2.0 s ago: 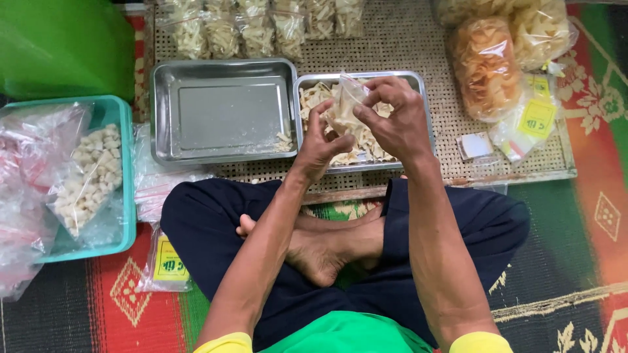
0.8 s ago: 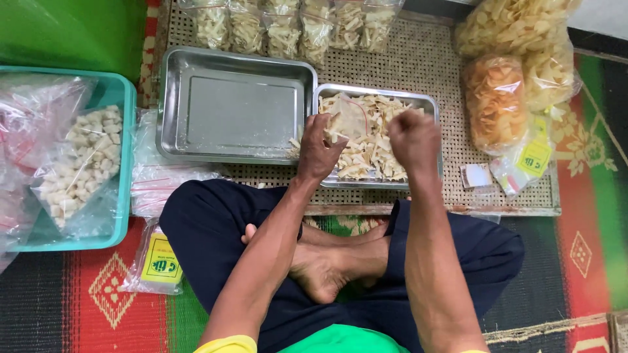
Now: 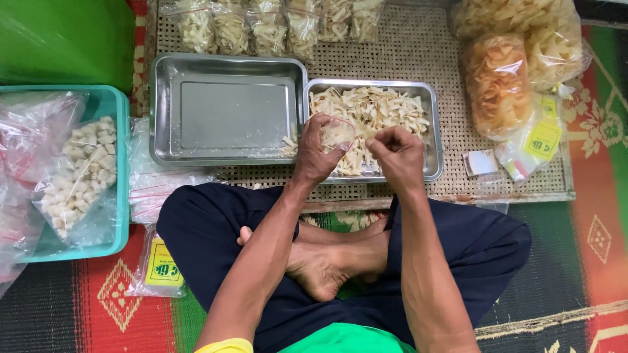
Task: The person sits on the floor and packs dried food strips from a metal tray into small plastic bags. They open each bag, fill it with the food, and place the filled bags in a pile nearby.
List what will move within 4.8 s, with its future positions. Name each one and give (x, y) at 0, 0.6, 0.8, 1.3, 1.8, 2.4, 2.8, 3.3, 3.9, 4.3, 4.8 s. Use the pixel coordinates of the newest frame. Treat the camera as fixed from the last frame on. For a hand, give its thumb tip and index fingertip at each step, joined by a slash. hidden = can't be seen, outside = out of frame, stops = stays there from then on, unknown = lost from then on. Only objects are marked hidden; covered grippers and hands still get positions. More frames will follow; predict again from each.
small clear zip bag: (337, 136) (334, 136) (334, 133) (329, 131) (331, 135) (359, 139) (374, 130) (386, 102) (341, 78) (339, 89) (348, 91)
left hand: (350, 145)/(334, 123) (350, 144)/(334, 118) (346, 141)/(330, 116) (342, 139)/(323, 113) (344, 144)/(325, 118) (375, 156)/(357, 119) (398, 145)/(377, 109) (414, 119)/(381, 84) (358, 93)/(342, 65) (358, 98)/(344, 73) (366, 100)/(351, 79)
right hand: (368, 141)/(374, 139) (342, 128)/(339, 117) (360, 119)/(365, 118) (351, 159)/(357, 151) (370, 148)/(376, 140) (399, 139)/(394, 132) (412, 123)/(392, 120) (424, 63)/(425, 80) (341, 147)/(345, 132) (355, 141)/(352, 133) (398, 67)/(402, 57)

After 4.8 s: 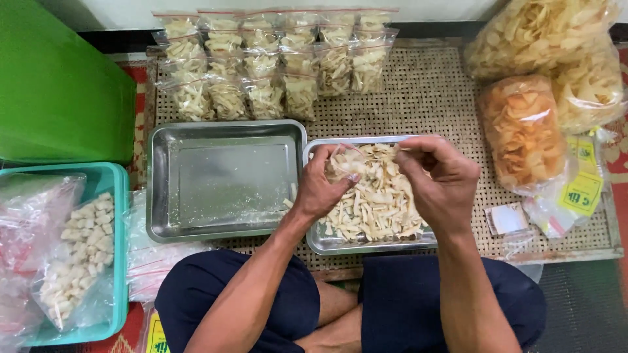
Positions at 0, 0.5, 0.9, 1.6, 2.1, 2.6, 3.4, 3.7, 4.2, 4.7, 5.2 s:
small clear zip bag: (345, 165) (347, 165) (347, 174) (348, 175) (351, 174) (327, 156) (339, 166) (338, 164) (336, 162) (338, 164) (342, 167)
left hand: (365, 175)/(349, 150) (362, 176)/(351, 150) (364, 190)/(353, 154) (356, 190)/(349, 157) (359, 195)/(353, 150) (355, 165)/(334, 143) (360, 180)/(345, 153) (360, 176)/(341, 149) (357, 174)/(335, 146) (361, 182)/(341, 149) (364, 183)/(344, 150)
right hand: (396, 151)/(400, 143) (363, 156)/(366, 157) (351, 164)/(360, 162) (348, 167)/(355, 166) (363, 168)/(361, 159) (355, 209)/(357, 186) (352, 157)/(348, 165) (375, 150)/(374, 152) (361, 202)/(364, 197) (384, 171)/(382, 166) (376, 151)/(379, 150)

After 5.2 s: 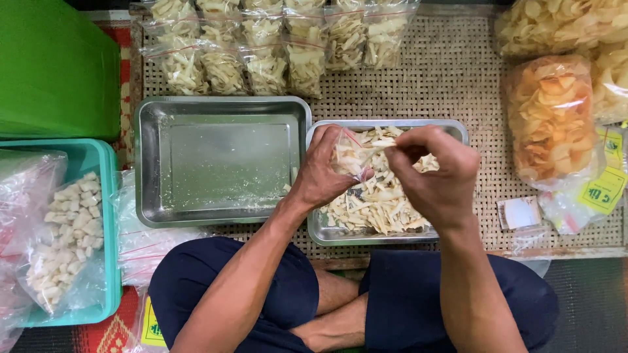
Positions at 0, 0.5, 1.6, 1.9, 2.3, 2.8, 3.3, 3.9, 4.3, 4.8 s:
small clear zip bag: (350, 157) (352, 156) (356, 155) (353, 157) (358, 169) (365, 162) (364, 163) (359, 185) (335, 154) (328, 151)
left hand: (374, 177)/(353, 137) (371, 175)/(353, 138) (367, 174)/(352, 138) (365, 178)/(356, 143) (378, 193)/(362, 149) (376, 192)/(376, 162) (380, 194)/(378, 163) (380, 221)/(373, 149) (372, 184)/(351, 145) (366, 173)/(351, 140)
right hand: (390, 144)/(395, 144) (390, 143)/(386, 149) (391, 157)/(386, 158) (369, 160)/(366, 158) (376, 171)/(378, 163) (378, 168)/(395, 168) (385, 164)/(386, 164) (376, 191)/(380, 192) (385, 171)/(383, 162) (348, 185)/(352, 183)

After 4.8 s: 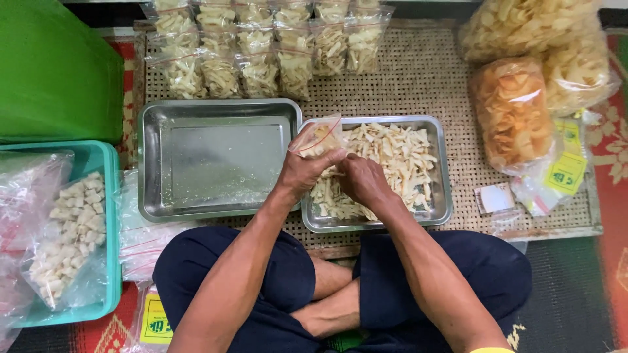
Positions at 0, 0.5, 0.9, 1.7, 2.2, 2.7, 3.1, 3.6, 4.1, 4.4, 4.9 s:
small clear zip bag: (319, 139) (310, 146) (317, 159) (337, 162) (338, 162) (332, 167) (341, 174) (343, 169) (327, 154) (331, 158) (333, 163)
pale dried food strip: hidden hidden (354, 177) (361, 148) hidden hidden hidden hidden hidden hidden hidden
left hand: (353, 156)/(338, 129) (343, 169)/(319, 135) (347, 185)/(328, 140) (360, 185)/(335, 153) (352, 168)/(332, 153) (360, 186)/(340, 154) (370, 214)/(357, 163) (365, 207)/(362, 161) (354, 184)/(342, 134) (351, 184)/(341, 148) (353, 183)/(343, 151)
right hand: (339, 180)/(342, 178) (345, 198)/(337, 184) (355, 188)/(357, 177) (352, 156)/(366, 147) (348, 170)/(354, 163) (346, 185)/(333, 172) (350, 177)/(352, 180) (355, 178)/(364, 178) (356, 211)/(354, 179) (356, 197)/(356, 195) (374, 180)/(379, 179)

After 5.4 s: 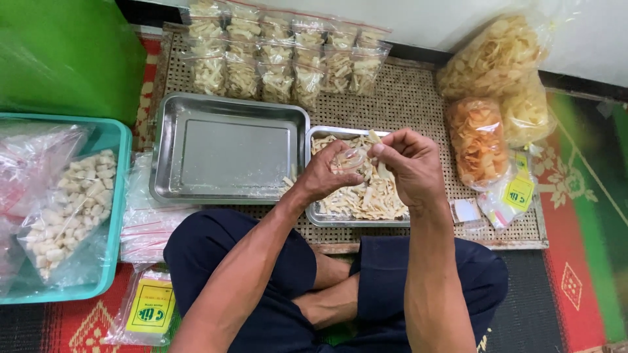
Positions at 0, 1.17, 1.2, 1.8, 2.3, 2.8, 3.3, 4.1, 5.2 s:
pale dried food strip: (375, 138) (350, 154) (351, 154) hidden hidden hidden hidden hidden hidden
pale dried food strip: hidden hidden hidden hidden hidden hidden (393, 148) (358, 166) hidden
left hand: (364, 181)/(354, 157) (372, 185)/(363, 160) (373, 185)/(364, 160) (372, 198)/(366, 166) (368, 182)/(360, 150) (361, 188)/(357, 149) (361, 193)/(358, 164) (362, 196)/(361, 168) (368, 199)/(367, 169)
right hand: (373, 145)/(380, 142) (351, 157)/(357, 158) (353, 157)/(358, 159) (367, 170)/(371, 170) (362, 193)/(364, 181) (354, 198)/(352, 194) (394, 151)/(400, 144) (364, 166)/(361, 165) (364, 178)/(364, 172)

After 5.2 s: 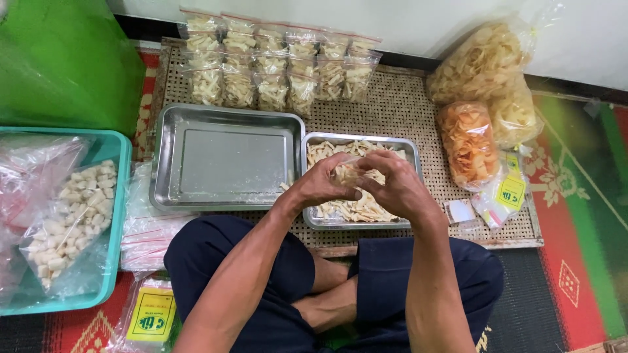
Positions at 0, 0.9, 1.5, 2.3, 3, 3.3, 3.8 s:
small clear zip bag: (348, 174) (340, 158) (344, 168) (344, 175) (343, 164) (340, 165) (340, 168)
left hand: (363, 201)/(361, 171) (359, 175)/(348, 157) (357, 189)/(349, 169) (360, 195)/(355, 171) (359, 187)/(351, 157) (356, 187)/(348, 157) (356, 192)/(351, 164)
right hand: (358, 180)/(358, 174) (334, 204)/(339, 200) (380, 177)/(379, 172) (357, 176)/(353, 168) (348, 218)/(350, 196) (348, 210)/(345, 200) (358, 203)/(355, 196)

